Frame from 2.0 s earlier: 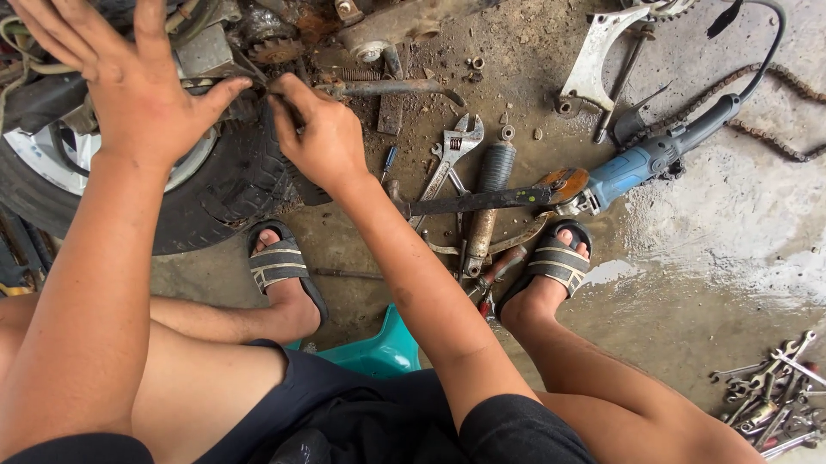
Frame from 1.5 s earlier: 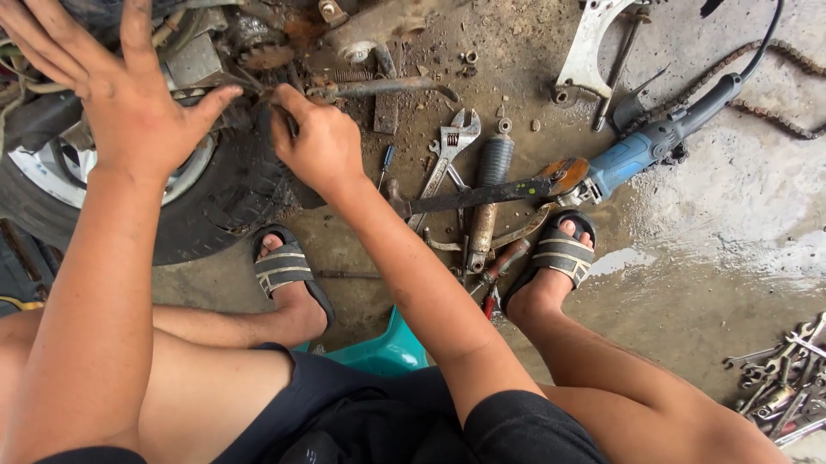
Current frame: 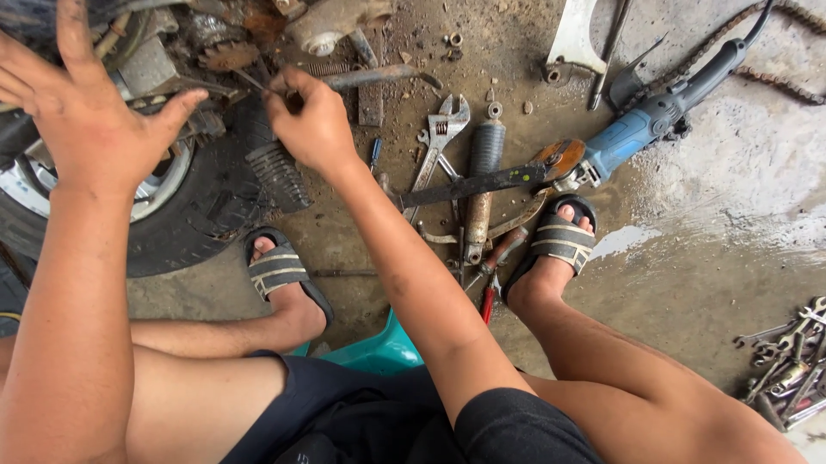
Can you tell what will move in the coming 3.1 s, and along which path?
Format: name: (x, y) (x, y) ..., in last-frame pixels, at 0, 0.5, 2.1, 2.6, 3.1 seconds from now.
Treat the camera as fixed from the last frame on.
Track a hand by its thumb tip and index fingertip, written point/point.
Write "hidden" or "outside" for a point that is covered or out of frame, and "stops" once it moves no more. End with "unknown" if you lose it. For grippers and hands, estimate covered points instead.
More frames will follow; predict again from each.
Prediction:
small thin metal wrench: (256, 84) (223, 86) (252, 94) (250, 87) (248, 80)
left hand: (198, 82)/outside (198, 82)/outside (195, 77)/(82, 15) unknown
right hand: (272, 98)/(271, 89) (254, 97)/(238, 87) (268, 107)/(266, 101) (266, 86)/(272, 84) (260, 84)/(265, 86)

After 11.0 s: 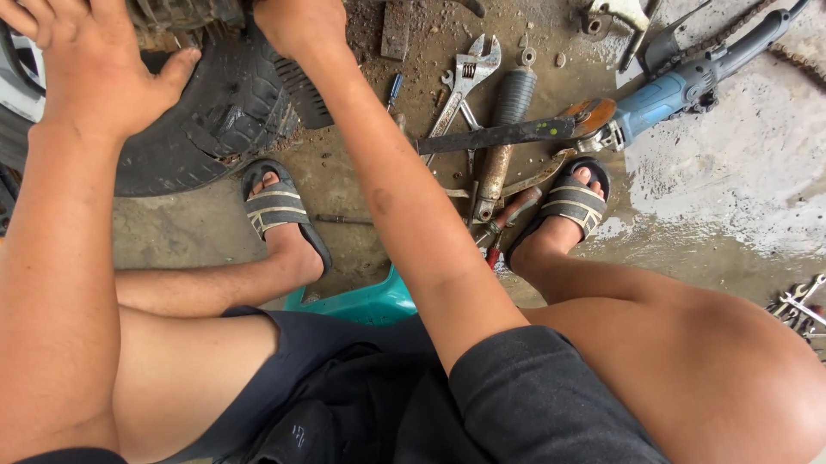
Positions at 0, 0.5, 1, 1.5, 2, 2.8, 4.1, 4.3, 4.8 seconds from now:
small thin metal wrench: hidden (319, 7) (277, 31) (247, 48) (199, 79) (163, 65) (168, 58) (155, 51) (190, 32)
left hand: (187, 53)/outside (183, 50)/outside (103, 76)/(26, 21) (120, 111)/(90, 73) (141, 127)/(126, 100) (178, 130)/(167, 105) (178, 120)/(167, 103) stops
right hand: (266, 3)/(273, 4) (331, 21)/(338, 31) (283, 92)/(278, 107) (250, 79)/(255, 47) (207, 103)/(207, 87) (179, 86)/(183, 77) (175, 64)/(176, 62) (172, 74)/(167, 63) (195, 60)/(179, 29)

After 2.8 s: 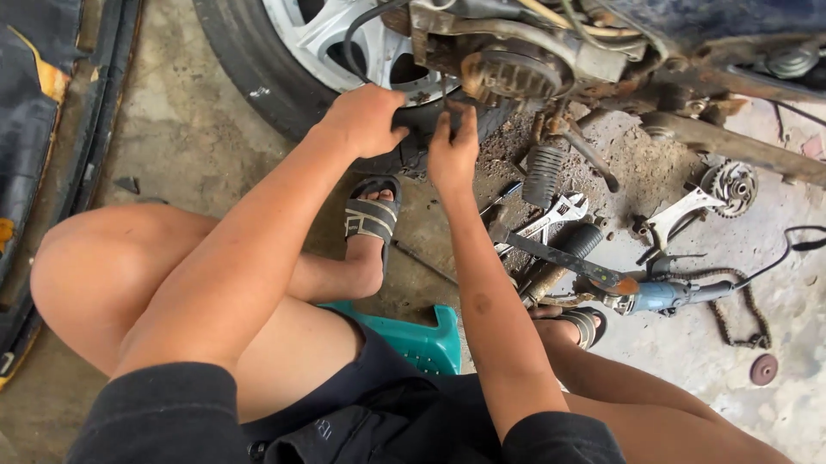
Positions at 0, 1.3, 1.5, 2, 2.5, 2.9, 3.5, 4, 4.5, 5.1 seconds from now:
small thin metal wrench: (444, 94) (436, 87) (443, 82) (452, 80) (456, 80) (458, 80) (457, 79) (456, 78) (458, 84) (448, 83)
left hand: (406, 134)/(401, 110) (396, 123)/(390, 104) (392, 124)/(387, 107) (393, 124)/(388, 106) (390, 130)/(390, 107) stops
right hand: (446, 114)/(444, 108) (440, 95)/(435, 92) (441, 102)/(439, 92) (440, 97)/(441, 71) (447, 101)/(442, 80) (448, 110)/(447, 79) (443, 97)/(445, 74) (441, 101)/(443, 79) (443, 115)/(450, 76) (445, 104)/(448, 87)

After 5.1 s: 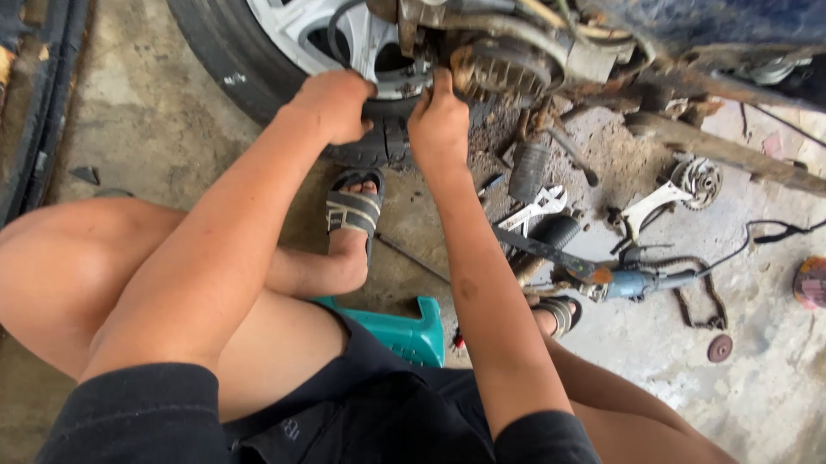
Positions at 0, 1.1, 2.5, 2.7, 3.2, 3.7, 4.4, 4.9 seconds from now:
small thin metal wrench: (431, 73) (423, 70) (415, 71) (430, 66) (413, 42) (415, 40) (414, 50) (413, 58)
left hand: (369, 124)/(368, 98) (369, 121)/(361, 99) (427, 98)/(422, 81) (432, 75)/(419, 39) (436, 77)/(425, 31) (407, 76)/(419, 43) (396, 74)/(412, 75) (383, 95)/(405, 86)
right hand: (428, 95)/(431, 77) (424, 75)/(424, 63) (460, 158)/(444, 151) (469, 167)/(454, 162) (475, 182)/(460, 176) (471, 186)/(460, 180) (459, 181)/(449, 178) (461, 174)/(451, 170)

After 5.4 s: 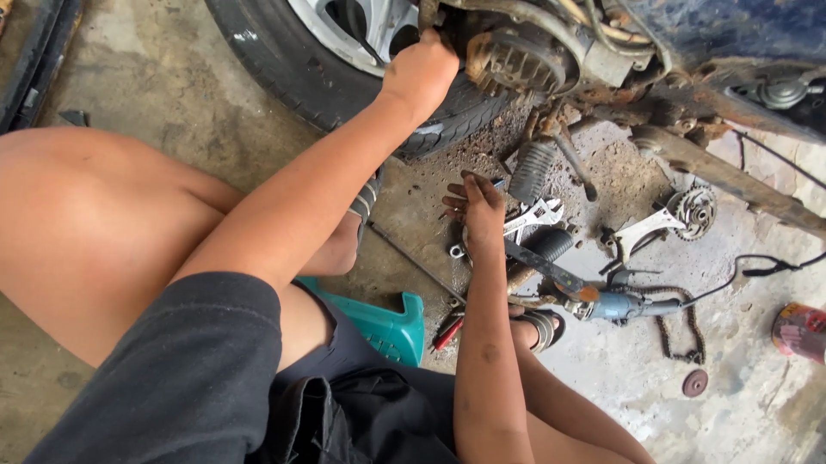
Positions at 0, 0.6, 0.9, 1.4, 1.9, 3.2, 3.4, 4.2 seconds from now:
left hand: (432, 67)/(433, 65) (438, 82)/(433, 82) (441, 64)/(439, 52) (446, 57)/(454, 38) (449, 57)/(459, 42) (436, 72)/(442, 63) (429, 62)/(430, 44) (426, 53)/(423, 38)

